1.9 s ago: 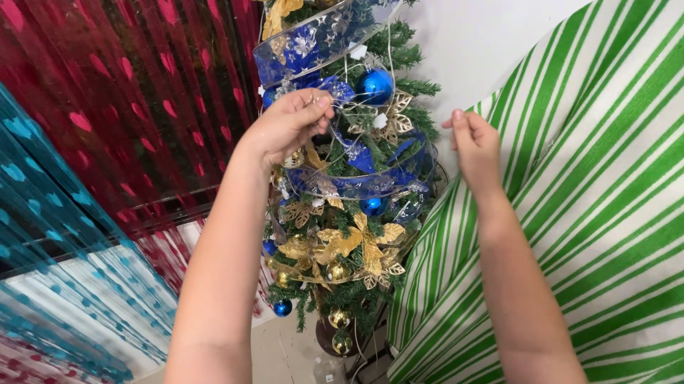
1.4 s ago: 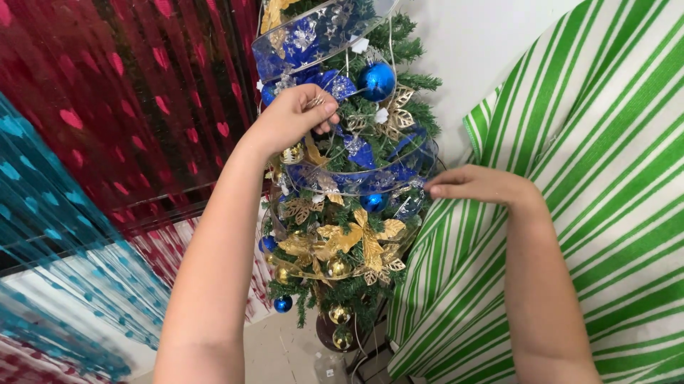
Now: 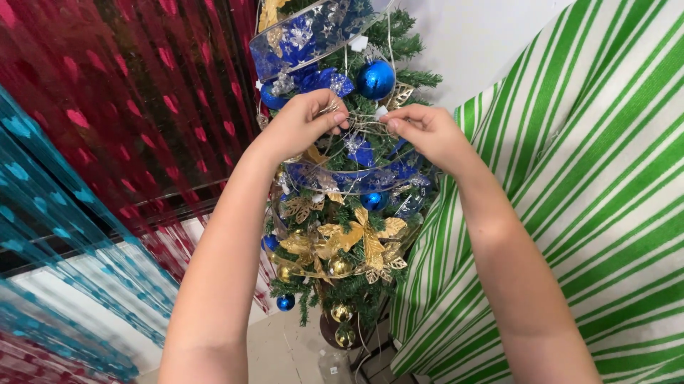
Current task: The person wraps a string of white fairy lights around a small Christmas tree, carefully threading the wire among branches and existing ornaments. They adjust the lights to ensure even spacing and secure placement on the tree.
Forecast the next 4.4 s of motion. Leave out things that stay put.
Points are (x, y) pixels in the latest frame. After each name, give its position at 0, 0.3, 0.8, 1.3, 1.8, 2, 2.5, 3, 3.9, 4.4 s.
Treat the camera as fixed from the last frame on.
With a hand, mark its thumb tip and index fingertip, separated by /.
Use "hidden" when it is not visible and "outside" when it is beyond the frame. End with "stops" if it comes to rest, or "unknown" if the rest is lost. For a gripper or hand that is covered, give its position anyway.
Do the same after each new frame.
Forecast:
left hand: (345, 115)/(344, 117) (349, 114)/(347, 117) (359, 134)/(349, 111) (357, 147)/(352, 112) (350, 139)/(351, 117) (347, 135)/(352, 116) (355, 127)/(353, 116) (356, 119)/(353, 109) (364, 126)/(363, 109) (366, 128)/(364, 108)
right hand: (391, 124)/(383, 116) (386, 122)/(377, 115) (384, 118)/(376, 115) (382, 114)/(374, 114) (387, 111)/(378, 109) (385, 115)/(377, 112) (384, 123)/(376, 120) (372, 131)/(357, 125) (374, 125)/(379, 112) (380, 116)/(387, 97)

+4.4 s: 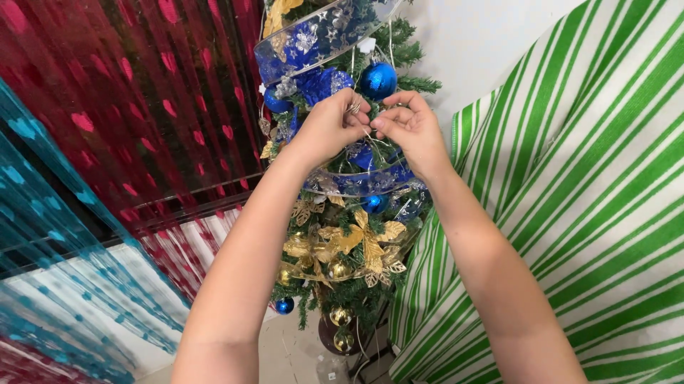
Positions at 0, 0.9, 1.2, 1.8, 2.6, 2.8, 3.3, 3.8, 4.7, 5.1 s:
left hand: (367, 133)/(365, 113) (366, 123)/(364, 106) (366, 124)/(361, 106) (358, 117)/(354, 100) (362, 120)/(358, 104) (362, 120)/(358, 103) (361, 122)/(358, 105) (364, 119)/(359, 103) (362, 113)/(355, 96) (362, 110)/(357, 95)
right hand: (381, 121)/(388, 103) (361, 144)/(353, 145) (358, 144)/(355, 147) (373, 247)/(378, 246) (427, 124)/(429, 115) (403, 149)/(404, 134) (418, 90)/(414, 80) (411, 121)/(440, 82) (336, 186)/(335, 181) (373, 262)/(381, 259)

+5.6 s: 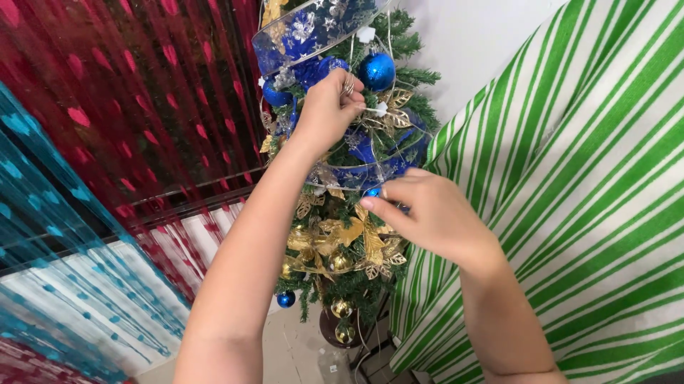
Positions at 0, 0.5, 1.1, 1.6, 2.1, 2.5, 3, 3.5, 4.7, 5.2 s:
white fairy light string: (361, 111) (356, 111) (349, 108) (348, 108) (349, 114) (350, 111) (355, 116) (347, 111) stops
left hand: (362, 106)/(356, 90) (355, 104)/(349, 89) (345, 104)/(339, 90) (345, 105)/(341, 88) (350, 109)/(343, 92) (348, 106)/(342, 91) (356, 111)/(349, 97) (343, 104)/(337, 89) (344, 115)/(343, 104) (343, 100)/(344, 104)
right hand: (365, 204)/(393, 209) (377, 209)/(370, 227) (405, 155)/(406, 148) (379, 156)/(376, 149) (370, 159)/(364, 151) (400, 173)/(389, 164) (374, 154)/(368, 145) (390, 209)/(381, 204) (395, 155)/(383, 152) (410, 200)/(391, 201)

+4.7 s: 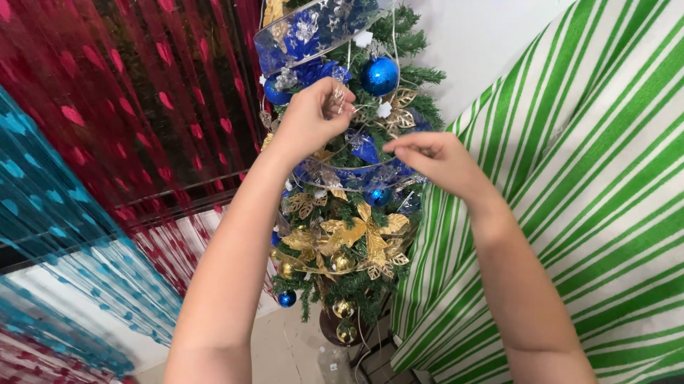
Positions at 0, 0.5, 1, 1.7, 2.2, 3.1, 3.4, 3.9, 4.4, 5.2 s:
white fairy light string: (354, 114) (354, 111) (348, 113) (340, 110) (336, 110) (337, 100) (335, 102) (339, 106) (352, 99) (365, 108)
left hand: (349, 114)/(348, 102) (349, 99)/(350, 103) (335, 80)/(342, 88) (331, 76)/(343, 80) (326, 65)/(339, 70) (331, 49)/(341, 53) (328, 56)/(340, 61) (334, 52)/(345, 62) (340, 59)/(364, 71) (364, 70)/(371, 79)
right hand: (400, 155)/(388, 151) (415, 201)/(396, 201) (383, 190)/(378, 184) (429, 205)/(407, 141) (367, 146)/(358, 158) (338, 207)/(333, 214) (374, 172)/(358, 188) (373, 126)/(373, 144) (359, 134)/(340, 117) (373, 115)/(359, 132)

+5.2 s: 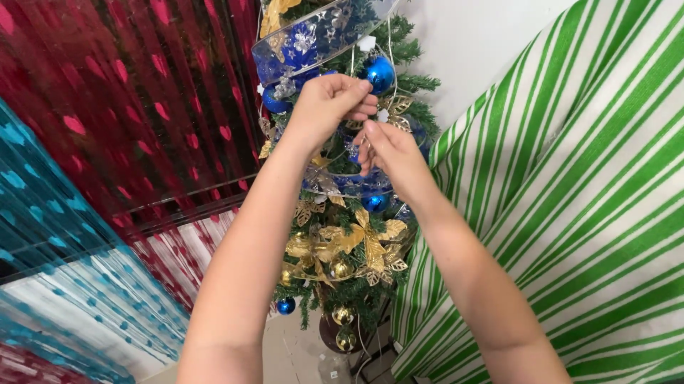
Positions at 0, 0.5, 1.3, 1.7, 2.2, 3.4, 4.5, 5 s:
white fairy light string: (361, 117) (349, 111) (360, 114) (364, 112) (363, 111) (345, 104) (364, 107) (366, 110)
left hand: (360, 81)/(367, 90) (334, 77)/(343, 83) (357, 99)/(356, 89) (361, 105)/(355, 93) (363, 115)/(359, 91) (341, 81)/(340, 61) (358, 98)/(354, 79) (367, 113)/(360, 87)
right hand: (369, 124)/(355, 141) (398, 141)/(385, 130) (372, 117)/(367, 117) (374, 114)/(372, 109) (369, 119)/(374, 109) (376, 167)/(369, 163) (377, 106)/(373, 107) (377, 108)/(372, 109)

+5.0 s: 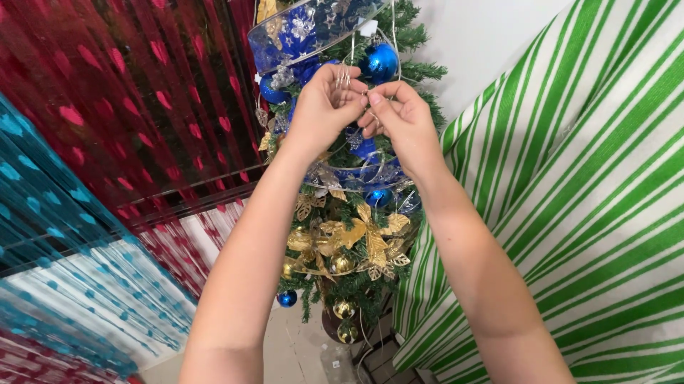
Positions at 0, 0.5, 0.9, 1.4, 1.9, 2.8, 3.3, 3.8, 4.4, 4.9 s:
left hand: (365, 101)/(357, 74) (359, 102)/(354, 78) (358, 97)/(356, 81) (355, 91)/(351, 73) (351, 86)/(350, 71) (363, 97)/(352, 80) (352, 91)/(348, 77) (350, 88)/(351, 80) (357, 96)/(353, 84) (345, 79)/(341, 68)
right hand: (375, 96)/(370, 97) (376, 113)/(371, 102) (377, 98)/(383, 96) (375, 108)/(373, 99) (358, 116)/(368, 105) (381, 94)/(377, 95) (385, 94)/(383, 95) (373, 110)/(378, 109) (366, 94)/(363, 83) (375, 146)/(377, 143)

